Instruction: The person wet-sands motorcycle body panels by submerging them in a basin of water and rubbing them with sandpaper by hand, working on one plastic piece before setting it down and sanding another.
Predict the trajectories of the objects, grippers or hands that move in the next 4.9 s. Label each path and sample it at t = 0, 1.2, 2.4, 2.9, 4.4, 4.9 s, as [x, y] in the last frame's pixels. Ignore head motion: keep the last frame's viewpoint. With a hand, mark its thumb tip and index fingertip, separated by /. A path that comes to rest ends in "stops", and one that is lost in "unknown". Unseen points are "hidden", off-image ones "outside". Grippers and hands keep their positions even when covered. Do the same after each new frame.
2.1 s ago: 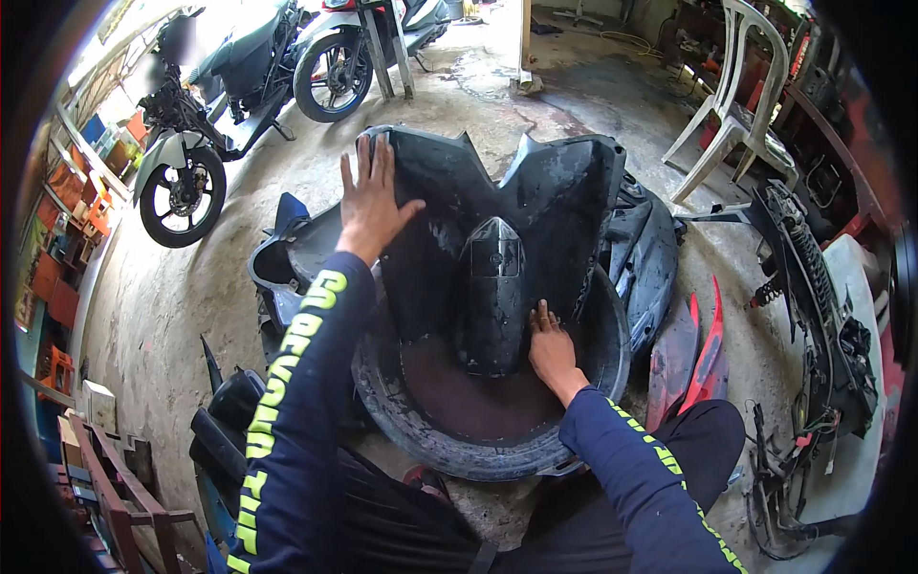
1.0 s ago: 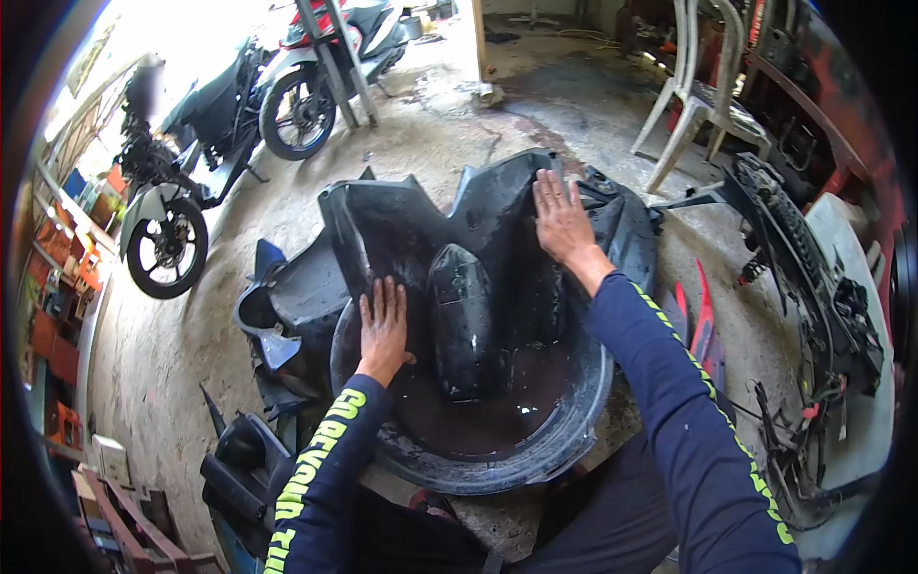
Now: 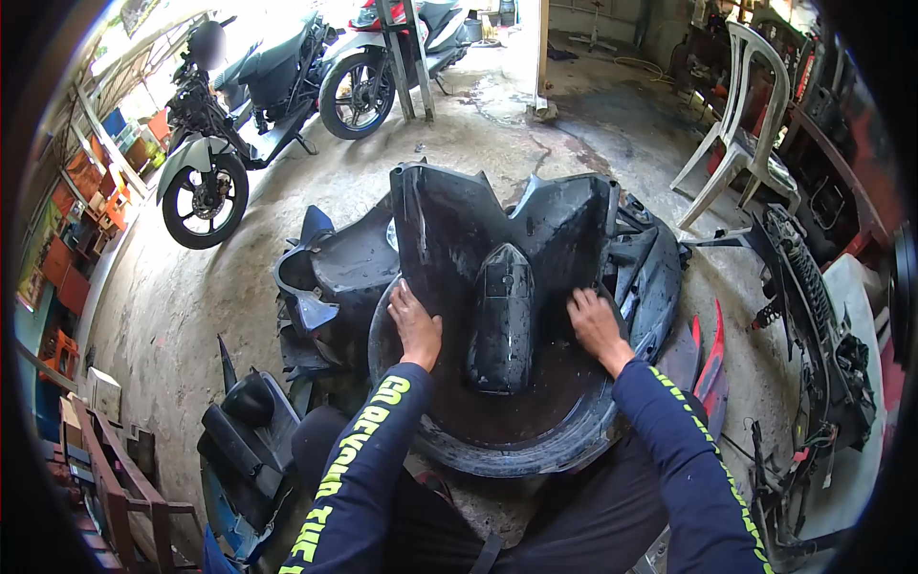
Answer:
black V-shaped fairing panel: [505, 273] [488, 262] [491, 273] [487, 275] stops
small dark piece of sandpaper: hidden [565, 264] [551, 349] [570, 372] [491, 258] [500, 269]
left hand: [437, 314]/[402, 276] [407, 282]/[386, 268] [511, 346]/[487, 273] [487, 347]/[457, 286] [492, 345]/[453, 293] [438, 289]/[418, 242]
right hand: [576, 311]/[572, 294] [569, 268]/[565, 249] [566, 335]/[559, 329] [567, 349]/[560, 348] [505, 262]/[495, 251] [506, 262]/[500, 259]

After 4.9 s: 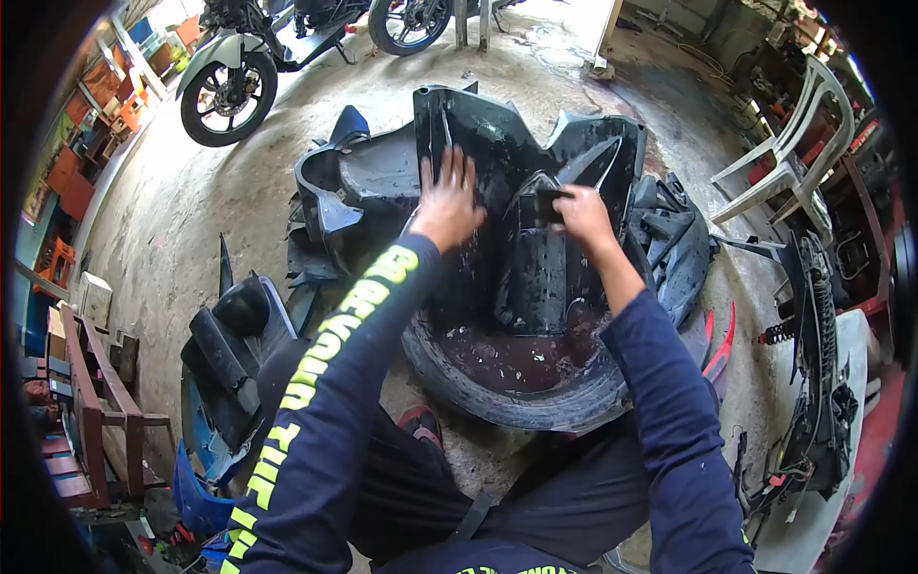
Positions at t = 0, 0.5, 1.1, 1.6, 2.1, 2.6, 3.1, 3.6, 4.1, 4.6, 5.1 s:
black V-shaped fairing panel: [531, 212] [542, 208] [554, 204] [550, 205] [552, 209] [569, 205] [578, 164] [637, 167] [654, 175] [659, 180] [651, 180]
small dark piece of sandpaper: [549, 205] [587, 317] hidden hidden [558, 282] [563, 273] [589, 213] [665, 181] hidden hidden hidden
left hand: [480, 212]/[470, 158] [532, 293]/[514, 238] [546, 307]/[532, 221] [551, 302]/[485, 263] [517, 259]/[512, 284] [492, 254]/[504, 265] [513, 222]/[532, 228] [606, 235]/[606, 246] [555, 206]/[544, 177] [583, 178]/[582, 156] [536, 134]/[527, 119]
right hand: [558, 200]/[551, 195] [591, 299]/[588, 295] [593, 308]/[588, 302] [594, 306]/[590, 299] [562, 281]/[559, 284] [565, 275]/[567, 273] [583, 250]/[589, 206] [684, 203]/[669, 169] [684, 193]/[674, 169] [675, 195]/[669, 177] [655, 208]/[656, 201]

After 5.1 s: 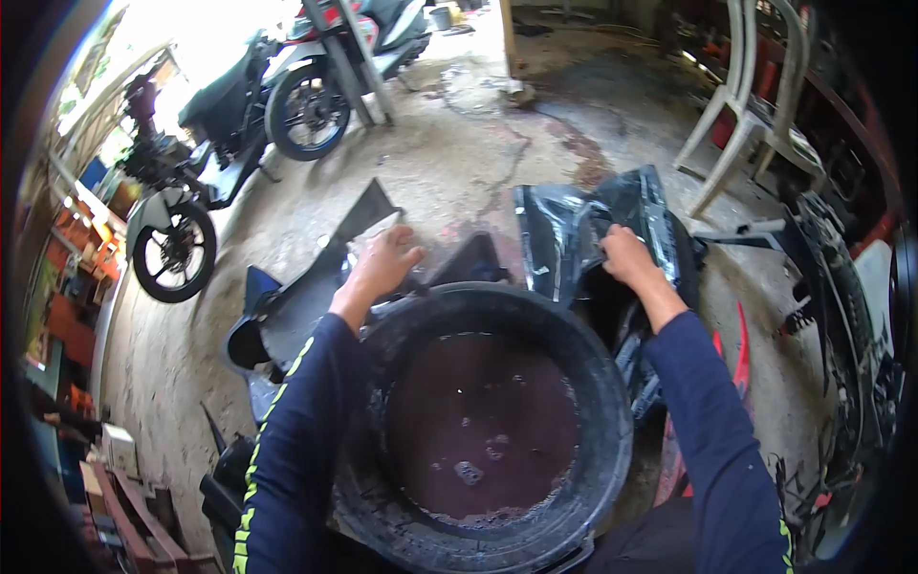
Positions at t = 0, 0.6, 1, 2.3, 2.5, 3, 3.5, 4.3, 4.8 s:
black V-shaped fairing panel: [591, 230] [617, 224] stops
dark grey curved cover panel: [316, 287] [316, 287] [331, 311] [299, 270] [280, 277] [296, 257] [271, 269] [277, 313] [288, 330]
left hand: [419, 248]/[408, 228] [317, 352]/[282, 312] [291, 340]/[271, 341] [239, 314]/[231, 329] [256, 309]/[248, 321] [256, 277]/[270, 280] [245, 273]/[260, 281] [330, 250]/[307, 306] [331, 296]/[336, 282]
right hand: [609, 258]/[607, 248] [435, 257]/[433, 245] [449, 275]/[439, 274] [394, 180]/[391, 176] [383, 184]/[377, 181] [430, 185]/[424, 180] [457, 180]/[448, 172] [395, 289]/[380, 282] [450, 257]/[440, 253]

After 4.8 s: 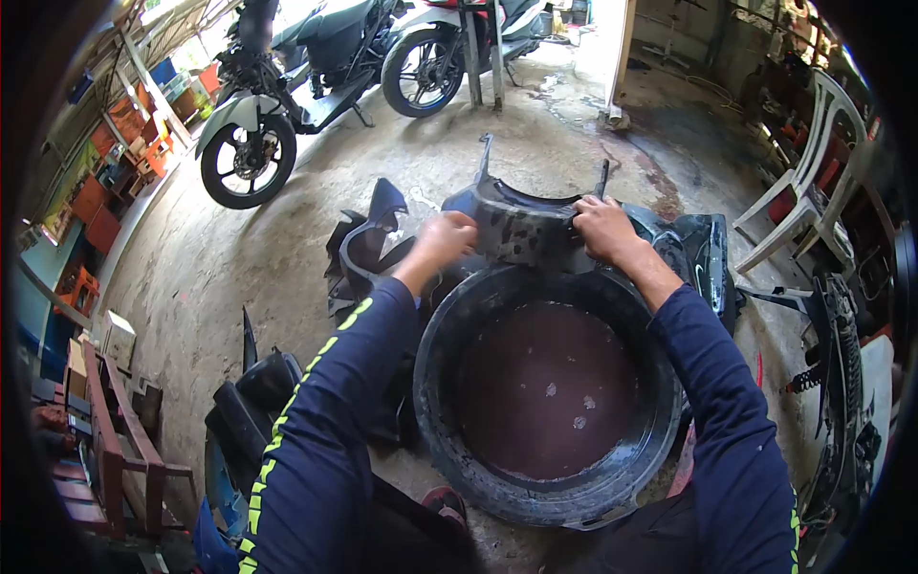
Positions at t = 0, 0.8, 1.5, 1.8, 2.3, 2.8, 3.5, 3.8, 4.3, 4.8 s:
dark grey curved cover panel: [528, 227] [574, 252] stops
black inner shield panel with blue tips: [359, 258] [333, 258] [427, 212] [497, 215] [612, 263] [550, 304] [624, 317] [652, 321] [484, 330] [500, 324]
small dark piece of sandpaper: hidden hidden [612, 269] [661, 293] [716, 256] [671, 325] [623, 384] [624, 381] [627, 377] [629, 373]
left hand: [473, 231]/[473, 222] [334, 242]/[347, 230] [376, 129]/[317, 124] [491, 87]/[431, 97] [598, 353]/[599, 213] [559, 317]/[526, 249] [585, 350]/[601, 248] [607, 367]/[631, 253] [529, 359]/[542, 329] [553, 358]/[551, 341]
right hand: [589, 232]/[581, 226] [526, 250]/[517, 242] [608, 246]/[594, 240] [680, 265]/[646, 245] [734, 221]/[716, 210] [650, 371]/[640, 358] [627, 389]/[613, 382] [623, 386]/[616, 385] [604, 384]/[598, 380] [628, 357]/[621, 346]

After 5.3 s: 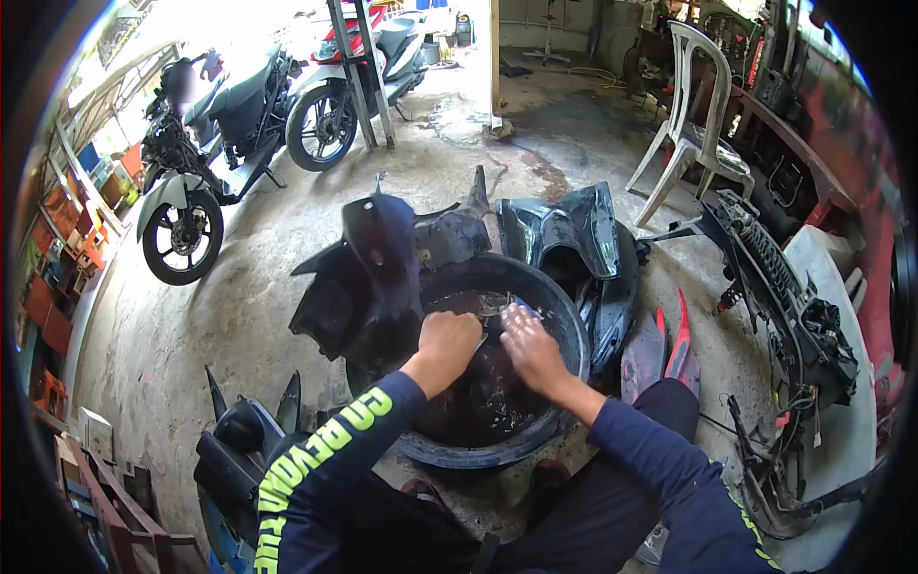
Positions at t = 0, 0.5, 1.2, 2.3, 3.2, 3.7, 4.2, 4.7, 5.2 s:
black inner shield panel with blue tips: [409, 309] [401, 311] [400, 306] [397, 307] [395, 304] [397, 304] [398, 309] [398, 310] [404, 280]
left hand: [462, 336]/[460, 331] [453, 316]/[450, 316] [452, 312]/[450, 312] [454, 322]/[451, 319] [456, 310]/[448, 309] [454, 313]/[451, 312] [457, 320]/[453, 317] [458, 326]/[452, 321] [445, 318]/[444, 303]
right hand: [509, 328]/[511, 306] [489, 306]/[490, 282] [491, 287]/[495, 267] [494, 309]/[496, 289] [487, 295]/[490, 272] [492, 290]/[494, 270] [494, 294]/[497, 275] [505, 307]/[505, 288] [527, 300]/[518, 284]

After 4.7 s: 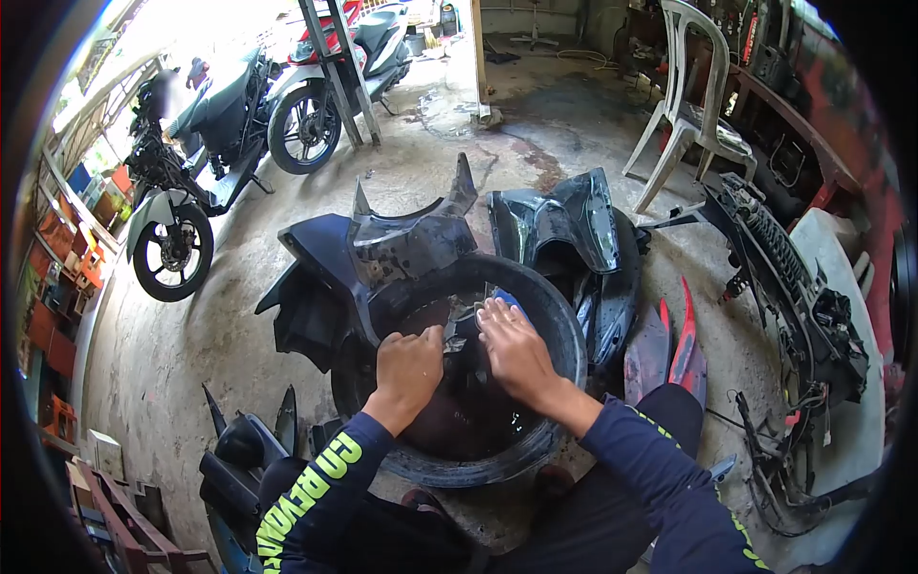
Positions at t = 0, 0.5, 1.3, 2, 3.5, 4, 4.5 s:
black inner shield panel with blue tips: [376, 330] [378, 299] [374, 315] [359, 266] [386, 198] [370, 205] [385, 268]
left hand: [441, 343]/[434, 338] [425, 337]/[423, 321] [435, 350]/[440, 323] [408, 289]/[415, 271] [422, 202]/[424, 183] [406, 215]/[410, 194] [445, 296]/[452, 271]
right hand: [492, 321]/[491, 298] [514, 313]/[504, 294] [560, 331]/[540, 311] [499, 297]/[489, 277] [498, 204]/[490, 185] [480, 222]/[477, 199] [500, 318]/[496, 256]

